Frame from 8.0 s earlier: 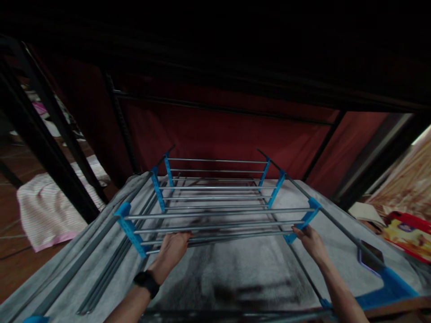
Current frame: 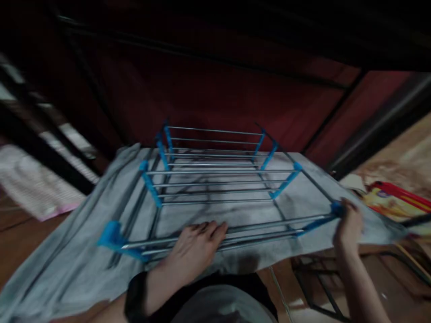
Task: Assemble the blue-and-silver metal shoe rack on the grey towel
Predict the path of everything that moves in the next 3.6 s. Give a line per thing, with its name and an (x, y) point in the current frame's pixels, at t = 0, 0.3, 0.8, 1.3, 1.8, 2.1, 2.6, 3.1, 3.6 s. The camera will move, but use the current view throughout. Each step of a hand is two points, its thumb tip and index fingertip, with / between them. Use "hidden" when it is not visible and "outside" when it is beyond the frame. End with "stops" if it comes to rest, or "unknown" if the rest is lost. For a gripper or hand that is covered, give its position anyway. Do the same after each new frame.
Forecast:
blue-and-silver metal shoe rack: (219, 187) (217, 193) (214, 190) (210, 189) (213, 190) (213, 190) (214, 190) (223, 185) (221, 193)
silver metal rod: (229, 231) (234, 235) (234, 238) (226, 225) (224, 228) (226, 228) (227, 230) (238, 227) (240, 223)
silver metal rod: (229, 240) hidden hidden hidden hidden hidden hidden (233, 241) (239, 245)
left hand: (213, 238)/(227, 228) (204, 254)/(213, 235) (117, 216)/(123, 215) (102, 216)/(122, 219) (107, 215)/(128, 216) (107, 215)/(128, 216) (108, 217)/(129, 217) (112, 218)/(129, 216) (77, 233)/(131, 216)

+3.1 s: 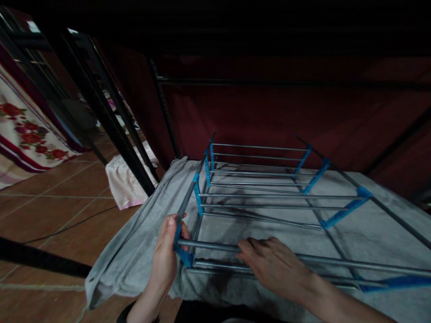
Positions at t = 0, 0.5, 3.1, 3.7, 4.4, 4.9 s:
silver metal rod: (276, 272) (281, 278) (260, 262) (286, 272) stops
left hand: (175, 220)/(183, 219) (154, 227)/(184, 220) (191, 260)/(190, 251) (196, 258)/(196, 249) (184, 249)/(195, 249) (186, 251)/(195, 255)
right hand: (242, 257)/(244, 258) (254, 285)/(242, 273) (230, 282)/(226, 273) (238, 270)/(230, 263) stops

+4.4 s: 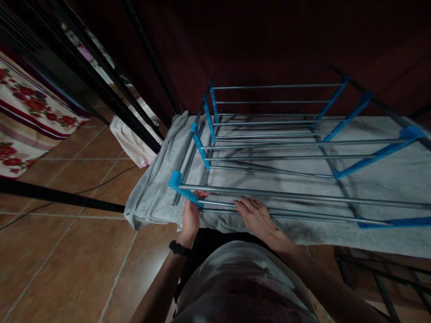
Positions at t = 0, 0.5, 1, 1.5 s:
right hand: (240, 210)/(233, 204) (241, 210)/(233, 204) (242, 209)/(233, 204) (238, 222)/(230, 213)

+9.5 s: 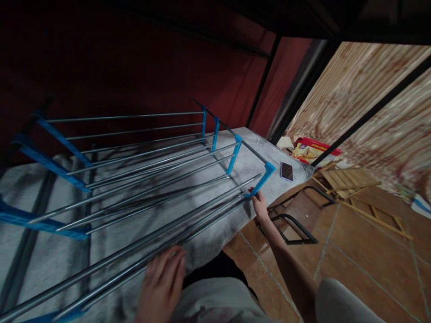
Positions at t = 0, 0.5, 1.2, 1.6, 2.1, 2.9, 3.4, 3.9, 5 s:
blue-and-silver metal shoe rack: (168, 184) (169, 176) (169, 176) (171, 175) (170, 175) (170, 176) (166, 187) (166, 187) (151, 195)
silver metal rod: (175, 223) (175, 223) (175, 223) (175, 223) (175, 223) (175, 223) (175, 223) (175, 223) (173, 233)
silver metal rod: (178, 236) (187, 228) hidden hidden hidden hidden (181, 242) stops
left hand: (181, 267)/(190, 257) (229, 205)/(231, 200) unknown
right hand: (251, 197)/(249, 190) (250, 195)/(248, 190) (249, 195)/(248, 190) (250, 195)/(248, 191) (250, 198)/(246, 192) (248, 200)/(245, 195) (253, 204)/(256, 194) (250, 199)/(246, 185) (189, 231)/(183, 230)

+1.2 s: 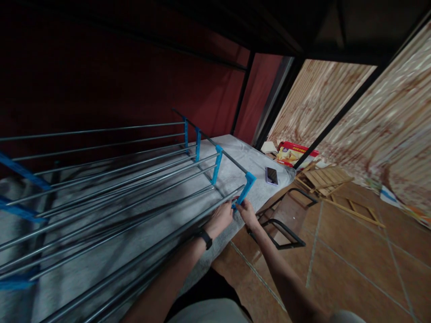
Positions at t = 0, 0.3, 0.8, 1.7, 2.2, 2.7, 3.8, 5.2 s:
blue-and-silver metal shoe rack: (148, 193) (150, 192) (149, 192) (150, 193) (144, 206) (144, 206) (123, 220) (88, 228)
silver metal rod: (168, 237) (168, 237) (168, 237) (168, 237) (168, 237) (168, 237) (151, 261) (143, 272)
right hand: (236, 205)/(234, 199) (236, 205)/(234, 201) (237, 208)/(233, 202) (236, 211)/(232, 205) (241, 214)/(243, 203) (234, 212)/(228, 198) (166, 258)/(161, 257) (160, 260)/(158, 264)

